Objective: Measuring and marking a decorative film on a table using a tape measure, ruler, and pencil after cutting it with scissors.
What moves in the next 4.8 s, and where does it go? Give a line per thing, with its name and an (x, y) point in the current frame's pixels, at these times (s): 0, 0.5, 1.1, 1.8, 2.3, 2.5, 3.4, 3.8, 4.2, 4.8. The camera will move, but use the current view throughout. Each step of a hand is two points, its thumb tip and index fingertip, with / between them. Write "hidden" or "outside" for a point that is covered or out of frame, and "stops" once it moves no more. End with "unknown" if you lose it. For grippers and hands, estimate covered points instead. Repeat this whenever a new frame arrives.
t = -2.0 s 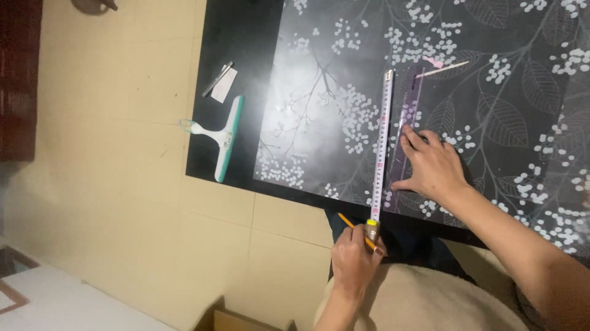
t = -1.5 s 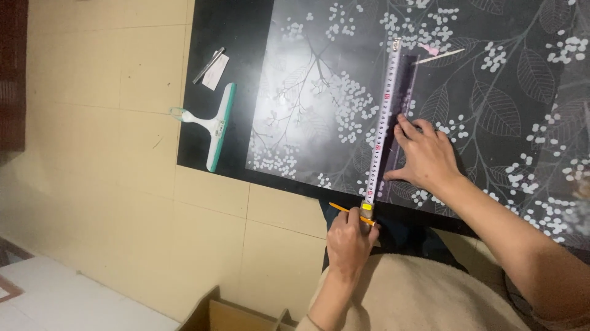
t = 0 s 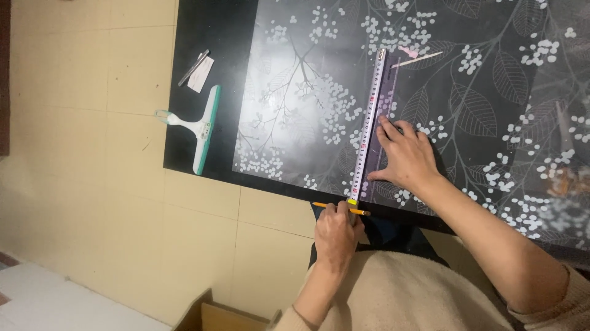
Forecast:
yellow tape measure: (352, 205) (352, 206) (352, 205) (353, 204) (353, 205) (353, 205) (355, 206) (350, 213) (353, 209) (281, 160)
orange pencil: (342, 209) (342, 210) (342, 209) (342, 207) (342, 209) (342, 209) (338, 209) (331, 211) (341, 205) (267, 158)
left hand: (355, 223)/(344, 214) (355, 222)/(345, 215) (350, 220)/(346, 219) (350, 216)/(346, 217) (350, 218)/(346, 218) (351, 220)/(346, 218) (365, 226)/(343, 216) (341, 220)/(337, 205) (353, 226)/(347, 202) (279, 172)/(274, 159)
right hand: (367, 180)/(379, 131) (367, 180)/(379, 130) (366, 181)/(380, 128) (367, 179)/(380, 127) (367, 180)/(379, 125) (367, 182)/(369, 126) (368, 180)/(366, 131) (368, 180)/(366, 131) (368, 180)/(366, 130) (366, 180)/(372, 122)

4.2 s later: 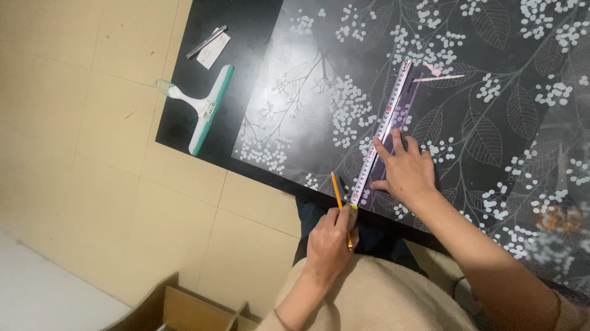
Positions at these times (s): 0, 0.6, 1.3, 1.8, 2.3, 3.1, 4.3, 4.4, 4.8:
yellow tape measure: (351, 214) (285, 154) (282, 149) stops
orange pencil: (342, 210) (272, 150) (331, 204) (338, 203) (339, 201) (359, 168) (387, 111) (396, 84) (406, 73)
purple transparent ruler: (392, 138) (389, 139) (389, 137) (388, 137) (389, 136) (388, 135) (393, 121) (394, 121) (390, 131)
left hand: (350, 231)/(349, 207) (282, 166)/(280, 152) (342, 202)/(347, 210) (347, 200)/(347, 207) (348, 201)/(348, 207) (365, 172)/(358, 179) (391, 116)/(388, 124) (400, 88)/(402, 92) (409, 75)/(401, 93)
right hand: (370, 188)/(376, 138) (369, 188)/(385, 131) (369, 187)/(387, 141) (367, 188)/(386, 142) (368, 188)/(386, 143) (376, 185)/(386, 141) (373, 186)/(389, 133) (372, 186)/(388, 136) (372, 185)/(388, 141)

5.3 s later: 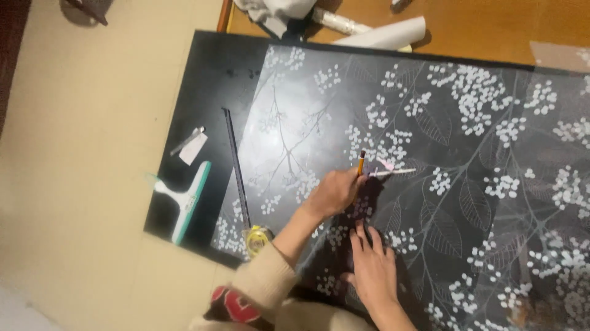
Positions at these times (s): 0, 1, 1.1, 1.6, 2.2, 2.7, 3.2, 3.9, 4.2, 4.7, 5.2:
orange pencil: (360, 164) (325, 164) (324, 165) (324, 164) (324, 186) (340, 195) (320, 243) (311, 306) (308, 330) (314, 250) (310, 251)
purple transparent ruler: (358, 221) (352, 223) (352, 222) (351, 223) (343, 234) (347, 254) (344, 260) (339, 259) (341, 258) (338, 264) (348, 256)
left hand: (365, 172)/(360, 183) (336, 180)/(328, 158) (334, 179)/(326, 158) (333, 180)/(326, 157) (328, 186)/(337, 181) (347, 194)/(350, 195) (331, 242)/(331, 244) (316, 302)/(320, 304) (313, 328)/(317, 329) (324, 260)/(316, 238) (321, 265)/(312, 240)

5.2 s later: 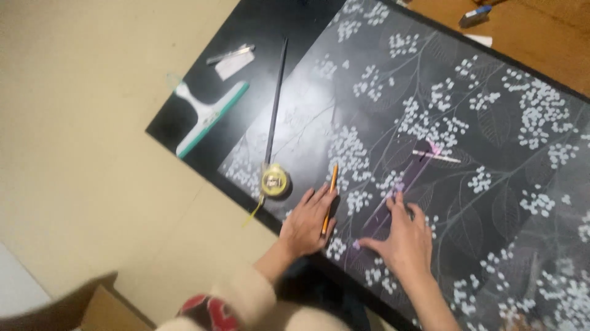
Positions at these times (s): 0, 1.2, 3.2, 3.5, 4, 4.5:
orange pencil: (329, 201) (308, 212) (318, 205) (328, 194) hidden hidden
purple transparent ruler: (390, 204) (420, 142) (406, 160) stops
left hand: (335, 219)/(337, 190) (316, 237)/(312, 209) (325, 222)/(326, 190) (331, 218)/(332, 189) unknown
right hand: (359, 243)/(391, 199) (390, 180)/(416, 139) unknown

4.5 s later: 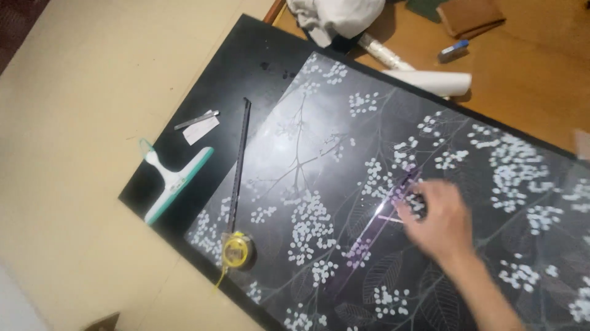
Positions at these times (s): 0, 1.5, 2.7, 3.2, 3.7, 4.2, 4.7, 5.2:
orange pencil: hidden (320, 207) (323, 208) (323, 209) (323, 207) (323, 206) (322, 206) (340, 232)
purple transparent ruler: (373, 230) (382, 218) (385, 217) (419, 175) (415, 171) stops
right hand: (403, 206)/(413, 185) (366, 249)/(395, 200) (365, 250)/(396, 199) (398, 209)/(414, 176) (388, 218)/(410, 172) stops

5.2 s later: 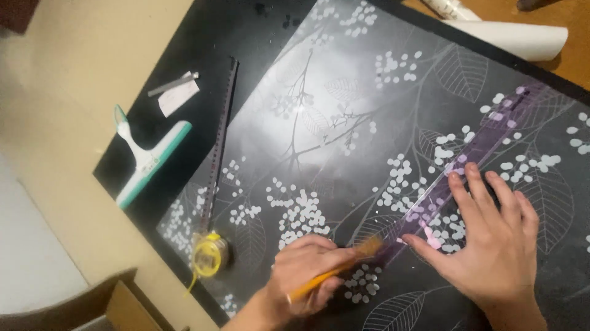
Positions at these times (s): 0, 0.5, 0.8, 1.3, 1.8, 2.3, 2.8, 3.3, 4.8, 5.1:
orange pencil: (332, 271) (326, 246) (328, 250) (349, 248) (361, 232) (364, 267) (399, 227) (432, 189) (478, 123) (488, 110)
purple transparent ruler: (459, 172) (454, 175) (459, 178) (468, 179) (468, 174) (463, 177) (466, 168) (473, 168) (472, 163) (474, 163)
left hand: (337, 278)/(352, 261) (339, 248)/(344, 249) (339, 252)/(343, 251) (364, 254)/(362, 252) (375, 233)/(378, 235) (378, 264)/(381, 255) (404, 233)/(414, 228) (438, 194)/(456, 191) (499, 119)/(509, 119) (498, 117)/(524, 105)

